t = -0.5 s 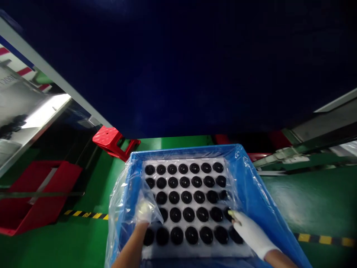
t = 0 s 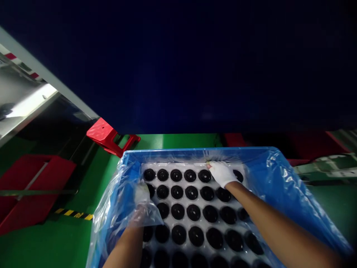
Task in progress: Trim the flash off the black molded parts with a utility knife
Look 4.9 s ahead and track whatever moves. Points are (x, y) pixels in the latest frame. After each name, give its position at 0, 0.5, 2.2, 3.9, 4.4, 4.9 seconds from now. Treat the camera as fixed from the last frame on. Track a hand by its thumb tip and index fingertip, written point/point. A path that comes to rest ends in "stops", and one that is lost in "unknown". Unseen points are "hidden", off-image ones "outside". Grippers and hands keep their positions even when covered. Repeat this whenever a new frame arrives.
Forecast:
tray of black round parts: (194, 216) (193, 215) (185, 209) (204, 213) (201, 216) (199, 214)
right hand: (206, 166)/(209, 165) (205, 167)/(205, 164) (225, 152)/(223, 150) (222, 176)/(222, 171) (247, 236)/(247, 231) outside

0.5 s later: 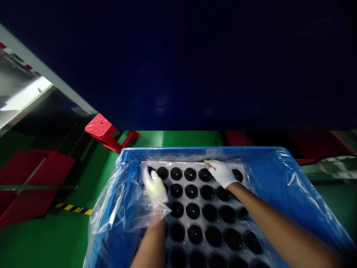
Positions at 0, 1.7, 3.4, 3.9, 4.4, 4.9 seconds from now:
tray of black round parts: (194, 216) (187, 212) (204, 213) (201, 216) (199, 213) (199, 212)
left hand: (171, 178)/(165, 172) (160, 176)/(160, 171) (148, 219)/(150, 204) outside outside/(162, 263) outside/(170, 262)
right hand: (207, 166)/(206, 163) (230, 151)/(226, 149) (224, 176)/(224, 170) (248, 237)/(249, 232) outside outside

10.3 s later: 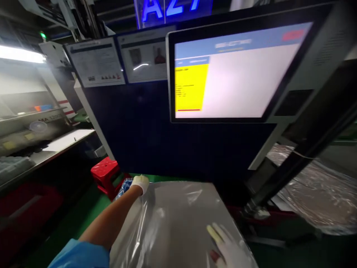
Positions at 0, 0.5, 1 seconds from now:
grey plastic-covered sheet: (176, 227) (157, 230) (166, 242)
right hand: (219, 255)/(209, 230) (182, 256)/(179, 236) (193, 247)/(194, 235)

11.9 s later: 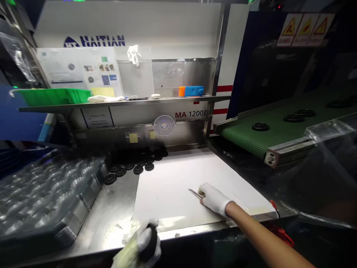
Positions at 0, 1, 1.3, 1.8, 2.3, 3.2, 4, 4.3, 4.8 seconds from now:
black round molded part: (148, 243) (147, 228) (152, 214) (152, 211) (152, 206) (146, 205) (172, 189) (159, 194) (153, 194)
slim utility knife: (196, 195) (168, 223) (165, 217) (162, 215) (162, 208) (156, 210) (179, 196) (166, 203) (161, 201)
left hand: (148, 228)/(145, 220) (141, 214)/(140, 204) (152, 199)/(152, 196) (149, 195)/(149, 196) (149, 194)/(150, 190) (144, 193)/(145, 186) (168, 176)/(167, 176) (156, 182)/(158, 177) (150, 184)/(150, 179)
right hand: (199, 199)/(200, 196) (169, 230)/(169, 235) (165, 215)/(167, 223) (164, 216)/(164, 224) (164, 208)/(164, 217) (158, 210)/(156, 215) (182, 199)/(180, 204) (170, 203)/(168, 208) (163, 202)/(162, 208)

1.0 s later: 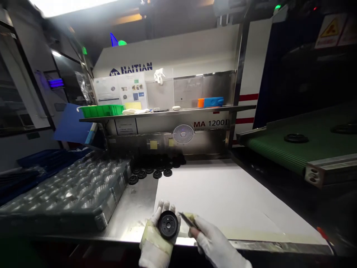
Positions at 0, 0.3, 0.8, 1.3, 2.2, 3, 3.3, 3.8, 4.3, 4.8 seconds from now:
black round molded part: (168, 224) (172, 214) (172, 210) (172, 207) (167, 203) (191, 193) (179, 195) (173, 195) (178, 194) (181, 193)
slim utility knife: (189, 222) (184, 218) (181, 217) (181, 210) (176, 211) (199, 201) (185, 205) (180, 203) (186, 202) (188, 203)
left hand: (163, 210)/(162, 202) (171, 200)/(172, 197) (169, 196)/(169, 197) (169, 195)/(170, 191) (165, 192)/(166, 186) (188, 180)/(187, 180) (177, 184)/(178, 180) (170, 186)/(170, 181) (176, 185)/(176, 180) (180, 183)/(180, 180)
right hand: (189, 228)/(189, 233) (185, 216)/(187, 225) (183, 218)/(183, 227) (183, 211)/(183, 219) (178, 211)/(176, 215) (201, 204)/(200, 210) (189, 206)/(187, 211) (183, 204)/(181, 210) (188, 202)/(187, 209) (192, 203)/(190, 211)

